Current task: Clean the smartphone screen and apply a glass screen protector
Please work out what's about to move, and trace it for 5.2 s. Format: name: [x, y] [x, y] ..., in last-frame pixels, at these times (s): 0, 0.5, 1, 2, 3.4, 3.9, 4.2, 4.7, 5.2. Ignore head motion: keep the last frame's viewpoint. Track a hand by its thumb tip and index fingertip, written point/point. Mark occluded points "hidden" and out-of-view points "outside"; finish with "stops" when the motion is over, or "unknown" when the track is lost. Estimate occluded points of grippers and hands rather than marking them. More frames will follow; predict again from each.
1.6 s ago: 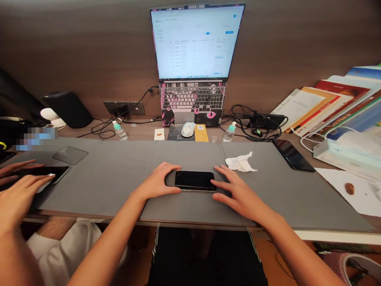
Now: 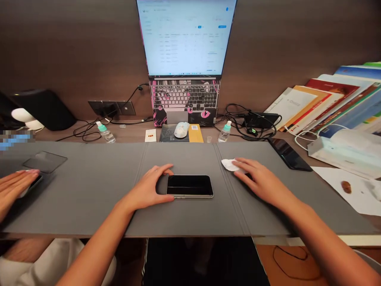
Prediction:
white cleaning wipe: [230, 164] [203, 181] [176, 179] [180, 177] [183, 193] [181, 196] [167, 180] [168, 181] [183, 177]
left hand: [170, 195]/[173, 166] [172, 199]/[170, 158] [173, 197]/[172, 159] [175, 196]/[174, 161] [163, 170]/[170, 171] [163, 171]/[171, 171] [163, 171]/[170, 173] [163, 170]/[171, 172] [164, 170]/[172, 169]
right hand: [236, 172]/[231, 163] [217, 185]/[206, 182] [187, 182]/[178, 184] [188, 180]/[183, 183] [193, 194]/[186, 196] [195, 198]/[183, 197] [175, 182]/[171, 185] [178, 183]/[172, 185] [192, 180]/[188, 183]

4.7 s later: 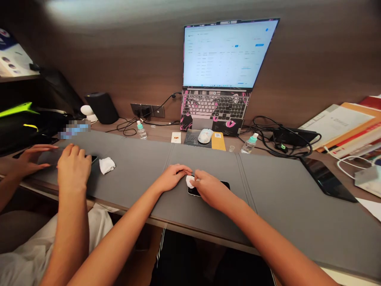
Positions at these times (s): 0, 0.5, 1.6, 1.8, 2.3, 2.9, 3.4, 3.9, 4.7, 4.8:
white cleaning wipe: [190, 181] [204, 180] [229, 190] [234, 187] [240, 187] [230, 169] [230, 181] [230, 181] [230, 186] [232, 188]
left hand: [187, 171]/[192, 174] [187, 171]/[194, 172] [197, 201]/[198, 170] [198, 201]/[199, 175] [200, 198]/[201, 179] [216, 202]/[216, 181] [209, 173]/[207, 176] [205, 177]/[204, 181] [209, 181]/[205, 180] [210, 180]/[206, 180]
right hand: [199, 185]/[192, 186] [212, 185]/[207, 187] [241, 194]/[231, 199] [245, 191]/[230, 190] [251, 191]/[234, 189] [241, 174]/[227, 171] [231, 183]/[226, 186] [228, 181]/[229, 185] [228, 185]/[232, 191] [229, 188]/[234, 194]

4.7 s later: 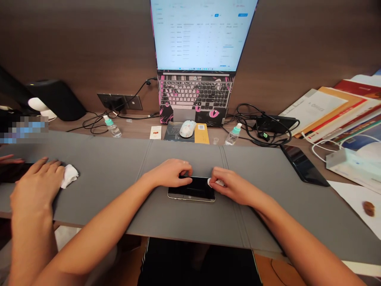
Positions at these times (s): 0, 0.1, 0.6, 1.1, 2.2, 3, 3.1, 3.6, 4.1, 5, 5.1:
white cleaning wipe: [213, 183] [215, 186] [213, 195] [210, 194] [176, 192] [185, 194] [172, 190] [189, 194] [172, 177] [184, 172] [175, 172]
left hand: [191, 179]/[187, 178] [192, 179]/[188, 178] [194, 171]/[185, 178] [194, 168]/[187, 178] [181, 156]/[181, 166] [181, 157]/[177, 167] [181, 157]/[177, 167] [181, 157]/[177, 167] [176, 152]/[173, 161] [181, 156]/[176, 164] [181, 156]/[176, 164]
right hand: [211, 183]/[216, 188] [212, 186]/[218, 192] [214, 195]/[219, 202] [212, 194]/[217, 201] [177, 193]/[183, 198] [186, 194]/[193, 199] [173, 192]/[178, 197] [189, 193]/[194, 200] [174, 175]/[176, 180] [185, 173]/[188, 178] [176, 173]/[178, 177]

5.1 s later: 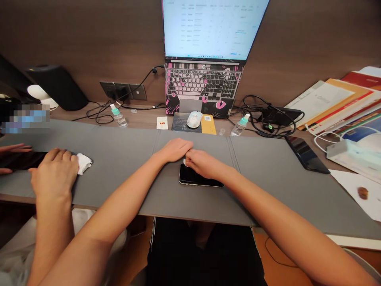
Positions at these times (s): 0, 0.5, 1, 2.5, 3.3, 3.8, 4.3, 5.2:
white cleaning wipe: [186, 161] [180, 183] [220, 181] [209, 163] [196, 173] [185, 170] [189, 179] [218, 172]
left hand: [191, 146]/[186, 154] [186, 140]/[182, 150] [190, 146]/[186, 155] [201, 159]/[199, 158] [208, 194]/[203, 170] [200, 188]/[193, 166] [205, 194]/[198, 169] [234, 193]/[223, 172]
right hand: [187, 162]/[189, 166] [181, 183]/[185, 188] [221, 181]/[230, 189] [216, 166]/[213, 169] [216, 163]/[210, 160] [216, 166]/[209, 163] [223, 160]/[214, 162] [224, 158]/[212, 157]

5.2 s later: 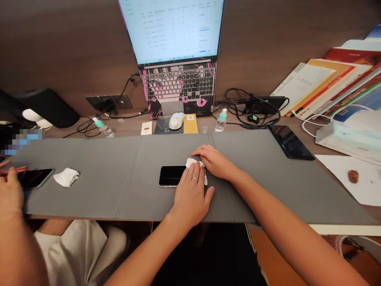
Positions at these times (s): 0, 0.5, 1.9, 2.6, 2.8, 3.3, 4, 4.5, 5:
white cleaning wipe: [196, 170] [198, 170] [162, 183] [195, 170] [178, 171] [162, 178] [162, 186] [173, 181] [172, 174]
left hand: [211, 190]/[202, 169] [213, 184]/[203, 167] [173, 198]/[170, 177] [212, 188]/[200, 167] [195, 187]/[186, 167] [180, 197]/[171, 172] [180, 207]/[170, 180] [187, 199]/[180, 176] [188, 191]/[180, 170]
right hand: [202, 155]/[191, 156] [203, 154]/[192, 153] [200, 157]/[192, 154] [199, 158]/[192, 154] [199, 158]/[192, 154] [199, 158]/[191, 156] [195, 165]/[190, 158] [195, 163]/[190, 158] [195, 156]/[189, 155]

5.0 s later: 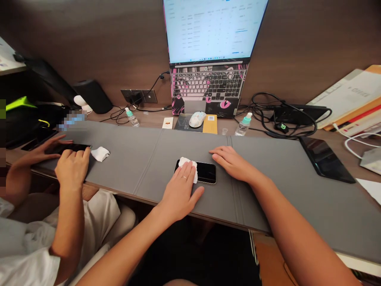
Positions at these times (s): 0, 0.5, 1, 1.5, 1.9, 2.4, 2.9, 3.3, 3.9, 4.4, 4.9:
white cleaning wipe: [188, 168] [212, 175] [180, 164] [188, 168] [211, 174] [179, 165] [186, 172] [213, 163] [185, 158] [163, 179] [185, 150]
left hand: [202, 187]/[196, 167] [230, 199]/[220, 174] [190, 176]/[186, 160] [203, 188]/[195, 167] [226, 195]/[217, 172] [188, 178]/[183, 162] [201, 194]/[194, 170] [238, 188]/[219, 165] [200, 172]/[190, 155] [164, 191]/[168, 185] [186, 140]/[187, 142]
right hand: [213, 156]/[206, 154] [215, 155]/[208, 154] [214, 157]/[209, 153] [214, 155]/[207, 153] [215, 155]/[208, 153] [213, 160]/[208, 155] [213, 158]/[207, 154] [215, 154]/[209, 155] [217, 153]/[210, 153] [215, 153]/[210, 154] [208, 163]/[205, 156]

